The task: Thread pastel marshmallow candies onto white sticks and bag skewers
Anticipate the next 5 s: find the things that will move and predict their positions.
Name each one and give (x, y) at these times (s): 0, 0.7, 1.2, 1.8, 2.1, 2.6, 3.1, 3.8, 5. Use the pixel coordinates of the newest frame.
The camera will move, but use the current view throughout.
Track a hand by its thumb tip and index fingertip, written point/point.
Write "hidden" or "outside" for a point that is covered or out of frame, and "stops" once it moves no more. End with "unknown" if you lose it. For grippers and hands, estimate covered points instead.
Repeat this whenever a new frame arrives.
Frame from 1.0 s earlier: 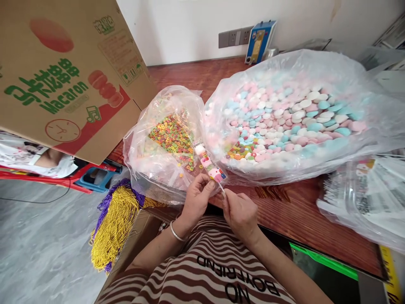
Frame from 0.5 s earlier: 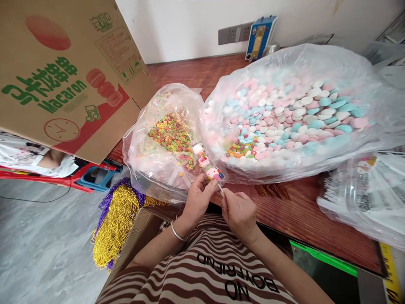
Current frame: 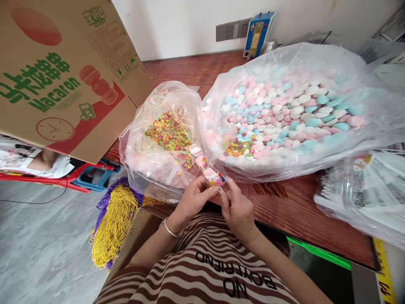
wrapped marshmallow skewer: (207, 167) (201, 168) (198, 172) (199, 168) (196, 174) (194, 164) (197, 169) (239, 180) (244, 172)
gold twist tie: hidden hidden hidden hidden hidden hidden hidden (265, 185) (232, 182)
left hand: (221, 188)/(219, 187) (213, 184)/(215, 182) (215, 182)/(213, 180) (212, 180)/(209, 179) (212, 187)/(209, 182) (211, 181)/(209, 178) (211, 182)/(208, 179) (220, 183)/(226, 186) (230, 185)/(232, 183)
right hand: (221, 193)/(223, 176) (221, 195)/(213, 176) (222, 191)/(210, 186) (215, 179)/(214, 184) (212, 186)/(215, 193) (223, 191)/(224, 198) (277, 186)/(275, 189) (267, 194)/(264, 197) (234, 186)/(232, 188)

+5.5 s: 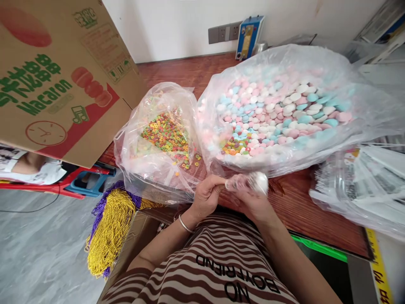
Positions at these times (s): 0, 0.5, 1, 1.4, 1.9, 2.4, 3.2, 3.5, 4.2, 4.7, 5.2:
wrapped marshmallow skewer: (244, 183) (198, 197) (192, 230) (136, 218) hidden hidden hidden hidden hidden hidden hidden
gold twist tie: (220, 198) (208, 222) hidden hidden hidden hidden hidden hidden hidden hidden hidden
stack of printed candy wrappers: (370, 176) (370, 176) (370, 176) (370, 176) (370, 176) (370, 176) (367, 168) (367, 168) (390, 173) (374, 171) (376, 170)
left hand: (225, 184)/(231, 185) (171, 178)/(218, 183) (208, 193)/(203, 164) (153, 215)/(148, 197) unknown
right hand: (228, 188)/(230, 192) (218, 211)/(213, 219) (197, 208)/(204, 214) (152, 218)/(145, 218) (166, 237)/(159, 240) outside (351, 156)/(361, 159) (337, 153)/(354, 155) (387, 157)/(380, 161) (364, 175)/(378, 171) (364, 178)/(378, 179)

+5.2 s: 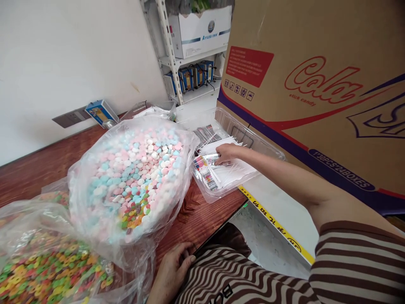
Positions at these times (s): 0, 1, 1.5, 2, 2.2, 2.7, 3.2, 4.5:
bunch of white sticks: hidden (209, 148) (212, 140) (172, 175) (141, 202) (190, 239) (102, 268) (197, 158)
left hand: (193, 256)/(194, 248) (192, 253)/(195, 249) (193, 254)/(195, 246) (176, 253)/(180, 245) (151, 240)/(153, 228) (148, 249)/(144, 235) (94, 288)/(108, 259) (127, 230)/(121, 219)
right hand: (215, 165)/(220, 160) (216, 152)/(215, 147) (210, 143)/(216, 147) unknown

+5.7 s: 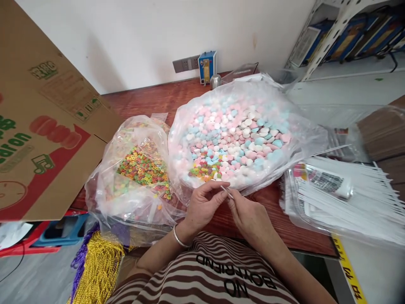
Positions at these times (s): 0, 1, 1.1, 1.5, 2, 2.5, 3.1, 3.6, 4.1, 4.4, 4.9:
single white stick: (227, 193) (238, 195) (249, 192) (255, 185) (255, 183) (257, 183) (258, 182) (257, 180) (257, 178) (257, 177) (243, 178)
left hand: (228, 193)/(229, 185) (218, 211)/(226, 210) (224, 215)/(237, 212) (213, 160)/(218, 159) (221, 165)/(226, 163) (227, 154)/(227, 152) (231, 159)/(228, 160) (230, 159)/(230, 159) (228, 162)/(231, 160) (228, 162)/(233, 157) (231, 159)/(230, 148)
right hand: (230, 198)/(224, 194) (247, 188)/(233, 185) (255, 185)/(244, 181) (255, 189)/(249, 180) (256, 186)/(249, 180) (256, 185)/(251, 180) (257, 185)/(252, 181) (257, 185)/(251, 181) (257, 184)/(255, 175) (257, 185)/(255, 176) (245, 183)/(239, 170)

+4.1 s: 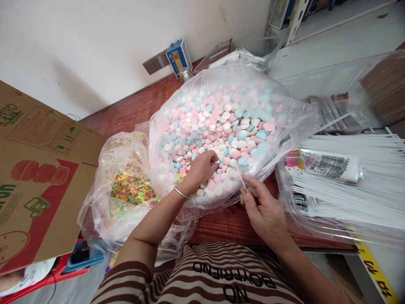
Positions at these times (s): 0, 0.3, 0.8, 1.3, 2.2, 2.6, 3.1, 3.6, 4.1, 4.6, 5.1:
single white stick: (243, 182) (243, 181) (227, 186) (211, 192) (205, 195) (210, 199) (231, 190) (219, 191) (211, 193) stops
white marshmallow: hidden (215, 159) (208, 160) (197, 180) (197, 184) (205, 191) (227, 183) (215, 186) (207, 188) (206, 188) (202, 184)
left hand: (214, 165)/(217, 163) (214, 165)/(218, 158) (212, 165)/(210, 151) (202, 187)/(201, 173) (201, 187)/(199, 182) (205, 196)/(208, 189) (187, 174)/(192, 172) (194, 177)/(195, 177) (197, 176)/(193, 175) (198, 180)/(196, 178) (196, 181)/(196, 179)
right hand: (243, 190)/(240, 178) (244, 191)/(241, 180) (230, 192)/(222, 177) (215, 199)/(204, 184) (211, 207)/(203, 192) (212, 203)/(208, 200) (227, 191)/(229, 195) (217, 193)/(217, 197) (211, 195)/(213, 202) (211, 195)/(211, 202) (211, 198)/(207, 195)

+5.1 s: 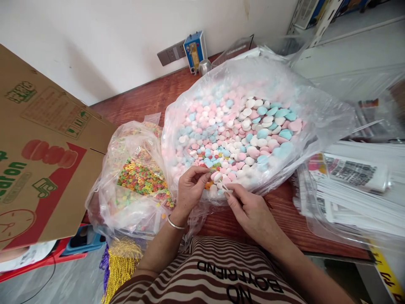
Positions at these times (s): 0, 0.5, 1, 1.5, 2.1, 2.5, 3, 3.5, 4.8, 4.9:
single white stick: (226, 188) (236, 185) (249, 184) (248, 184) (248, 183) (244, 181) (244, 183) (243, 181) (230, 191) (226, 191)
white marshmallow: (218, 179) (233, 179) (245, 177) (245, 178) (245, 176) (241, 174) (240, 176) (239, 174) hidden hidden
pink marshmallow: hidden hidden hidden hidden (226, 143) (227, 152) (229, 156) (231, 159) (221, 176) (217, 177)
left hand: (214, 175)/(212, 173) (214, 170)/(217, 165) (207, 146)/(208, 149) (221, 145)/(225, 140) (227, 148)/(227, 141) (234, 157)/(229, 149) (235, 164)/(231, 154) (233, 165)/(234, 157) (215, 160)/(220, 174) (212, 162)/(219, 175)
right hand: (228, 193)/(222, 190) (235, 186)/(232, 192) (246, 186)/(242, 189) (248, 187)/(243, 190) (248, 185)/(242, 185) (245, 184)/(240, 187) (242, 184)/(238, 188) (239, 182)/(235, 185) (229, 195)/(230, 198) (225, 194)/(228, 197)

